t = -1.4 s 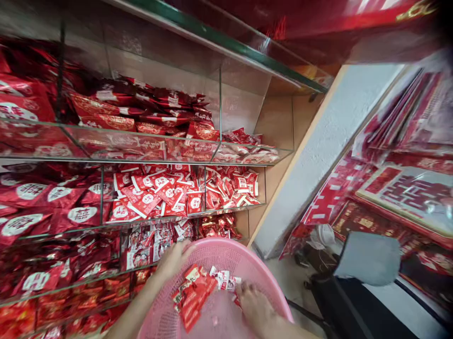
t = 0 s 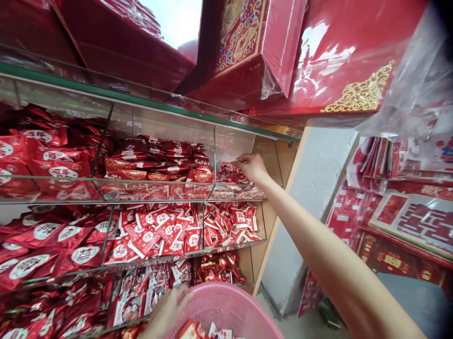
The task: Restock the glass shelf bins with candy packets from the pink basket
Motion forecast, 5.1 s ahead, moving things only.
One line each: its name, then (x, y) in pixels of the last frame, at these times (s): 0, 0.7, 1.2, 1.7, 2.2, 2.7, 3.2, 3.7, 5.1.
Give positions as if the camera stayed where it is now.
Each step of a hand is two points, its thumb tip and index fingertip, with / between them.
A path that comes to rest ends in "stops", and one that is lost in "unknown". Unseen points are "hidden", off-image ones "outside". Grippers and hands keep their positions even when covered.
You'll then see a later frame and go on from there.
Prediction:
pink plastic basket: (223, 315) outside outside outside (225, 319) (224, 319) (223, 318) outside outside
white and red candy packet: hidden (240, 309) outside outside outside hidden hidden hidden hidden
white and red candy packet: hidden hidden hidden hidden hidden (232, 173) (247, 173) (226, 301) (238, 326)
right hand: (233, 162)/(234, 165) (249, 299)/(245, 305) (259, 338)/outside (252, 314)/(247, 316) (242, 169)/(246, 171) (239, 177)/(239, 176) (256, 179)/(257, 184) (237, 300)/(243, 309) (241, 320)/(239, 325)

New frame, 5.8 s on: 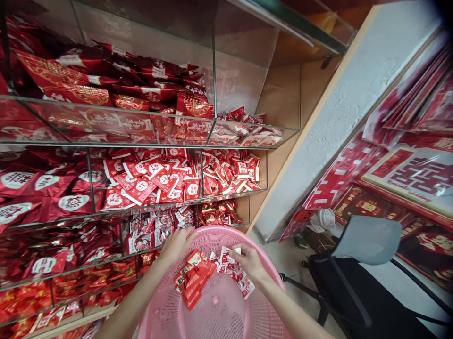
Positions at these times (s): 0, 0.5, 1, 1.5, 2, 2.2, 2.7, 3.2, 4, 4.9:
pink plastic basket: (214, 294) (214, 290) (220, 265) (221, 254) (223, 252) (223, 259) (218, 283) (216, 284) (219, 264) (219, 246)
white and red candy packet: hidden hidden hidden hidden (249, 120) (268, 98) (241, 246) (236, 257) hidden hidden
right hand: (230, 250)/(232, 251) (227, 254)/(226, 250) (243, 183)/(237, 183) (257, 131)/(249, 128) (255, 120)/(254, 119) (280, 91)/(278, 95) (243, 236)/(244, 241) (252, 257)/(241, 257) (269, 153)/(261, 151) (227, 111)/(237, 116)

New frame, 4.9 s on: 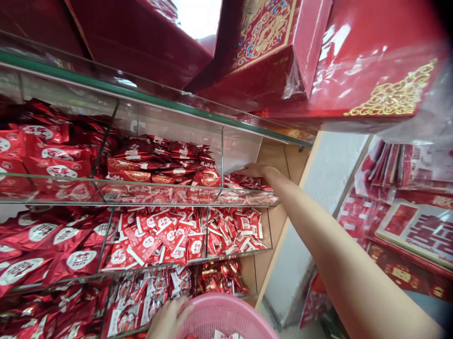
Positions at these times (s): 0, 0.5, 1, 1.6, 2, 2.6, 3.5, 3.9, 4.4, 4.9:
pink plastic basket: (223, 331) (223, 316) (225, 321) (226, 321) (228, 331) outside outside outside outside outside
white and red candy packet: hidden (238, 171) (248, 167) (264, 160) (277, 229) (245, 298) (249, 329) (245, 338) outside outside
right hand: (233, 174)/(241, 176) (233, 173)/(237, 178) (244, 172)/(245, 178) (257, 165)/(253, 173) (267, 232)/(253, 231) (237, 309)/(237, 280) (239, 336)/(238, 338) outside/(235, 338) outside outside

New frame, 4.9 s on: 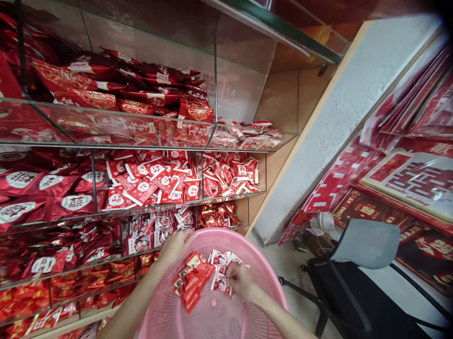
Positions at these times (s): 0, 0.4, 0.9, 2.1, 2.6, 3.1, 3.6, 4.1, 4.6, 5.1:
pink plastic basket: (212, 294) (213, 293) (217, 275) (220, 254) (218, 263) (216, 279) (216, 280) (216, 280) (219, 272) (218, 257)
white and red candy packet: hidden hidden hidden (256, 109) (251, 161) (247, 241) (244, 288) (246, 288) stops

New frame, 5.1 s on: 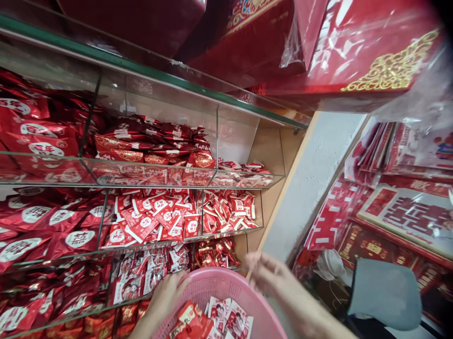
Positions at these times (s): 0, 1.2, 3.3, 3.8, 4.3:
pink plastic basket: (216, 308) hidden outside (204, 317) (208, 298)
right hand: (249, 266)/(246, 265) (256, 233)/(252, 234) unknown

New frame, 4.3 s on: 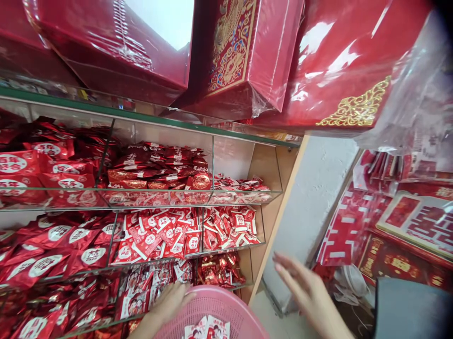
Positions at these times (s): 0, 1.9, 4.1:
pink plastic basket: (211, 316) outside (212, 334)
right hand: (273, 255)/(268, 243) (208, 315)/(203, 313) unknown

